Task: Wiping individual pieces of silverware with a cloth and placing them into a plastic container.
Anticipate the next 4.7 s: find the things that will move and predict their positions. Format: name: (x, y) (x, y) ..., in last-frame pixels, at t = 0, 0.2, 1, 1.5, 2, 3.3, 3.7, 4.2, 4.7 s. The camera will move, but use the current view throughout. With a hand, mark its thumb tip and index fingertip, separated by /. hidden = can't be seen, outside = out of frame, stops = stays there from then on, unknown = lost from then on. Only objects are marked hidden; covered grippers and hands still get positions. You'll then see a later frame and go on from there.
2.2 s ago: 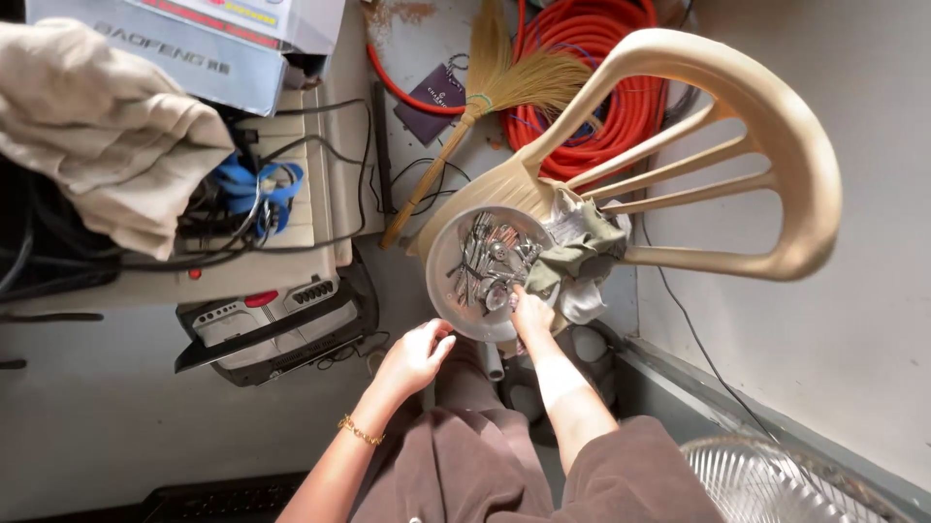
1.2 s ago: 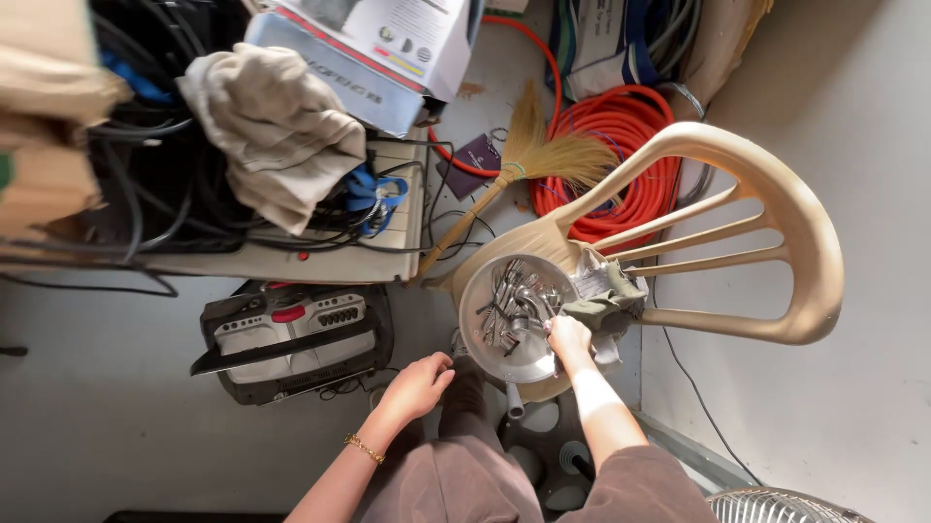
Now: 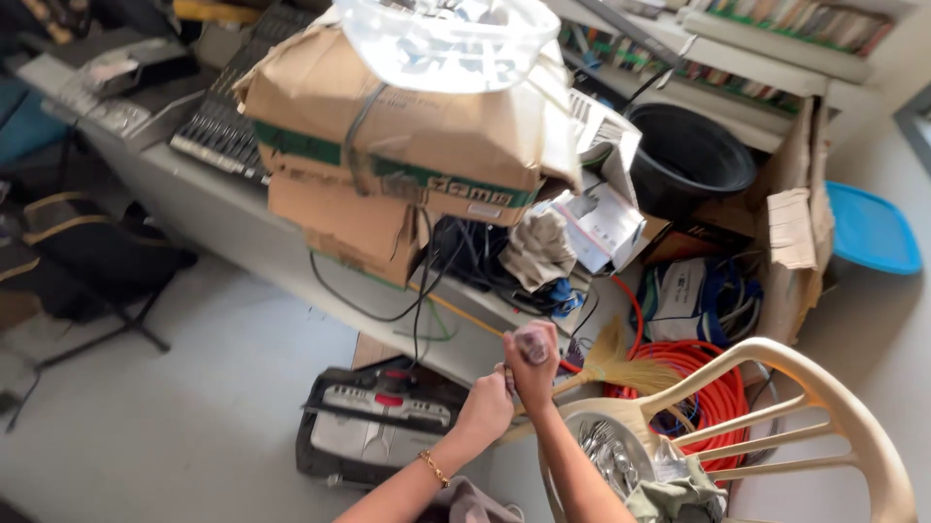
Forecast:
pink patterned cloth: (531, 346) (564, 381) (569, 442) (625, 339) (604, 116) (594, 471) (583, 474) (645, 465) (608, 425)
metal spoon: (508, 378) (546, 414) (536, 403) (593, 299) (559, 91) hidden hidden hidden hidden
metal spoon: hidden hidden hidden hidden hidden hidden hidden (629, 482) (585, 422)
left hand: (503, 389)/(509, 387) (540, 430)/(542, 417) (527, 380)/(531, 378) (517, 322)/(529, 314) (526, 331)/(532, 326) (549, 472)/(552, 479) (559, 485)/(561, 492) (574, 467)/(577, 473) (582, 430)/(579, 427)
right hand: (506, 339)/(517, 339) (599, 344)/(576, 356) (549, 438)/(544, 410) (603, 324)/(619, 334) (611, 70)/(616, 86) (592, 474)/(587, 471) (584, 476)/(580, 466) (640, 464)/(653, 449) (603, 414)/(600, 408)

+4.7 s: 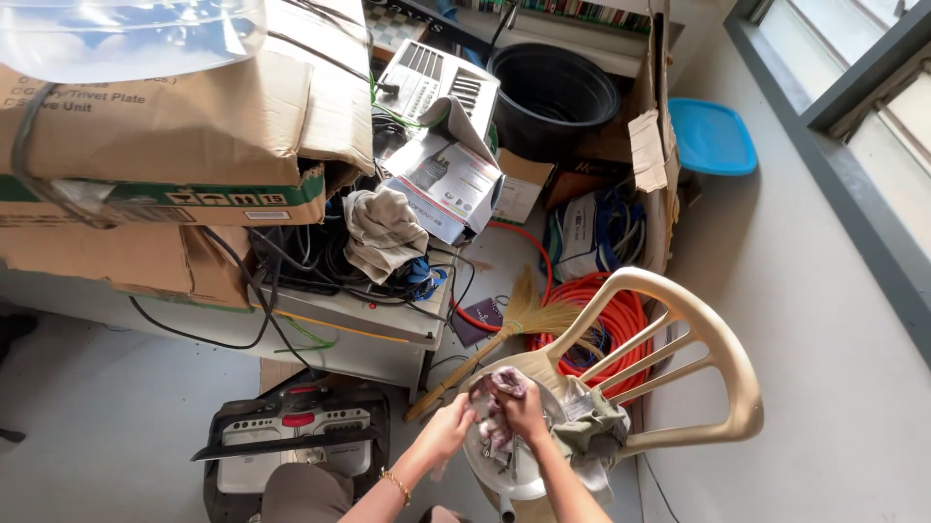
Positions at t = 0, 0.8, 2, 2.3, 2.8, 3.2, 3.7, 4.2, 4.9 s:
pink patterned cloth: (500, 398) (488, 346) (460, 381) (440, 341) outside (445, 291) (522, 518) (517, 478) (495, 434)
metal spoon: (477, 402) (460, 380) (385, 349) (367, 341) hidden hidden hidden hidden hidden
metal spoon: hidden hidden hidden hidden hidden hidden hidden (514, 452) (491, 371)
left hand: (473, 412)/(472, 409) (459, 399)/(456, 402) (313, 301)/(340, 301) (306, 306)/(332, 300) (285, 341)/(295, 331) (390, 323)/(396, 331) (468, 440)/(471, 442) (465, 435)/(465, 437) (485, 407)/(481, 395)
right hand: (494, 388)/(491, 383) (488, 319)/(481, 330) (447, 393)/(442, 382) (424, 353)/(422, 342) outside (426, 292)/(437, 285) (527, 493)/(531, 496) (524, 464)/(520, 476) (490, 429)/(490, 424)

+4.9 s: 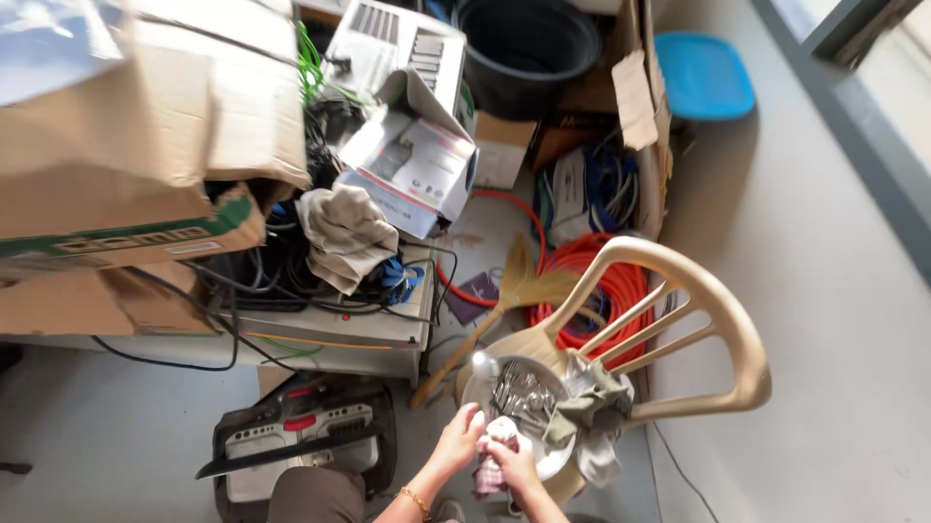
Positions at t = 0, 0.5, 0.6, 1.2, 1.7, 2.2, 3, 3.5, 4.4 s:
pink patterned cloth: (495, 450) (451, 365) (444, 367) (454, 355) (457, 351) (438, 363) (402, 454) (362, 233) (504, 449)
metal spoon: (484, 381) (440, 385) (433, 389) (435, 391) (438, 387) (417, 377) (366, 389) (249, 121) hidden
left hand: (481, 422)/(476, 407) (437, 402)/(435, 403) (429, 410)/(420, 416) (417, 409)/(411, 416) (410, 408)/(410, 409) (403, 396)/(408, 380) (353, 335)/(351, 319) (223, 366)/(244, 349) (432, 411)/(435, 409)
right hand: (488, 446)/(488, 438) (420, 348)/(450, 368) (431, 324)/(431, 347) (461, 318)/(445, 308) (454, 309)/(448, 321) (457, 326)/(443, 346) (372, 413)/(366, 404) (339, 210)/(335, 201) (492, 413)/(492, 421)

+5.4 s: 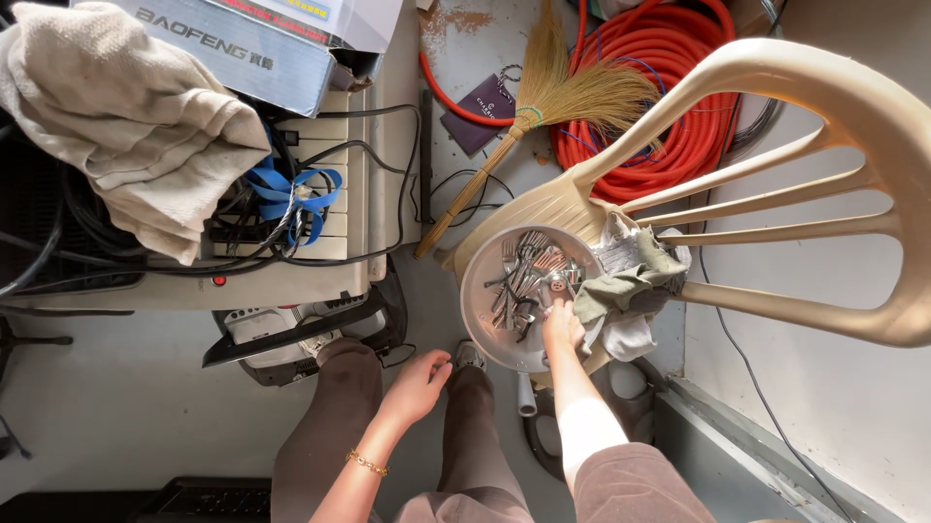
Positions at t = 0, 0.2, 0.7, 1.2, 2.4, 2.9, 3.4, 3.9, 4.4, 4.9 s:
pink patterned cloth: (553, 307) (548, 317) (562, 346) (449, 397) (474, 272) (355, 407) outside hidden (214, 433) (551, 381)
metal fork: hidden (544, 299) (543, 302) (419, 309) (396, 398) (297, 444) outside hidden hidden hidden
left hand: (447, 365)/(447, 358) (454, 364)/(451, 357) (462, 374)/(463, 365) (435, 316)/(454, 326) (408, 429)/(405, 476) outside/(305, 447) outside outside/(46, 483) (251, 379)/(260, 369) (497, 367)/(497, 362)
right hand: (548, 315)/(556, 307) (545, 320)/(551, 316) (550, 323)/(559, 318) (423, 373)/(413, 359) (485, 180)/(475, 202) (315, 400)/(312, 374) outside unknown

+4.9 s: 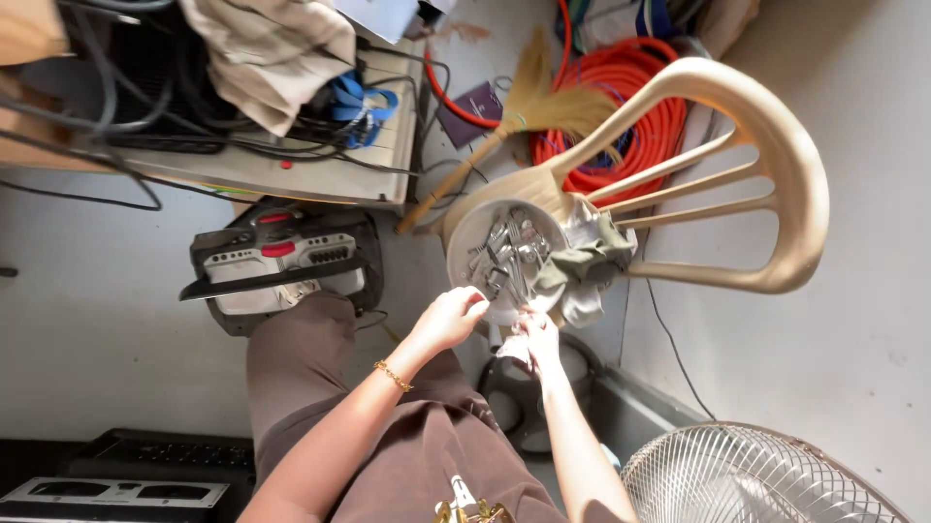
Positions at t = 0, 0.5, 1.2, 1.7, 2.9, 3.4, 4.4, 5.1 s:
pink patterned cloth: (518, 343) (525, 301) (513, 307) (389, 298) (478, 127) (474, 140) (413, 204) (400, 183)
metal fork: hidden (518, 278) (520, 254) (363, 235) (404, 207) (403, 224) (365, 225) (365, 216)
left hand: (487, 304)/(484, 304) (443, 297)/(440, 299) (471, 285)/(471, 290) (392, 225)/(410, 220) (396, 254)/(413, 272) (389, 275)/(394, 257) (374, 269)/(379, 238) (347, 252)/(355, 214)
right hand: (517, 318)/(521, 308) (510, 303)/(527, 295) (514, 283)/(516, 283) (372, 226)/(365, 220) (493, 82)/(472, 121) (464, 93)/(466, 125) (367, 230)/(355, 186) (459, 181)/(401, 249)

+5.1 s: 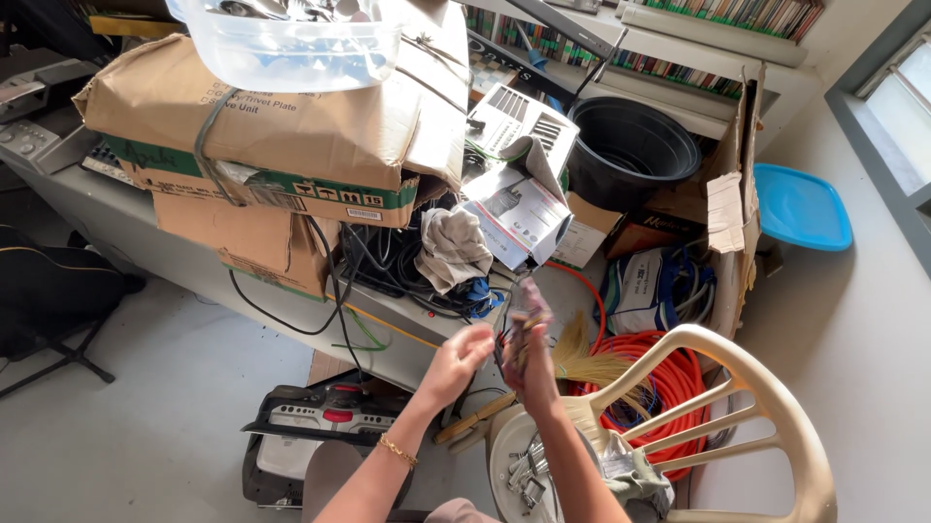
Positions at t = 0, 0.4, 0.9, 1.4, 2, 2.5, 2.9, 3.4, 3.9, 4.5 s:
pink patterned cloth: (525, 320) (494, 356) (486, 371) (485, 391) (515, 322) (422, 74) (533, 447) outside outside (443, 319)
metal fork: (505, 331) (475, 324) (467, 358) (481, 352) hidden hidden hidden hidden hidden hidden
metal utensil: hidden hidden hidden hidden hidden hidden hidden hidden (549, 513) (369, 327)
left hand: (494, 343)/(495, 334) (486, 326)/(476, 336) (477, 336)/(466, 356) (483, 335)/(479, 356) (396, 294)/(406, 289) (355, 329)/(362, 329) (491, 385)/(499, 412) (544, 494)/(540, 501) (497, 477)/(501, 484) (382, 352)/(396, 355)
right hand: (552, 321)/(513, 355) (510, 340)/(467, 376) (474, 395)/(470, 380) (475, 379)/(468, 379) (498, 305)/(499, 305) (427, 24)/(436, 31) (518, 431)/(524, 426) outside outside (433, 317)/(427, 299)

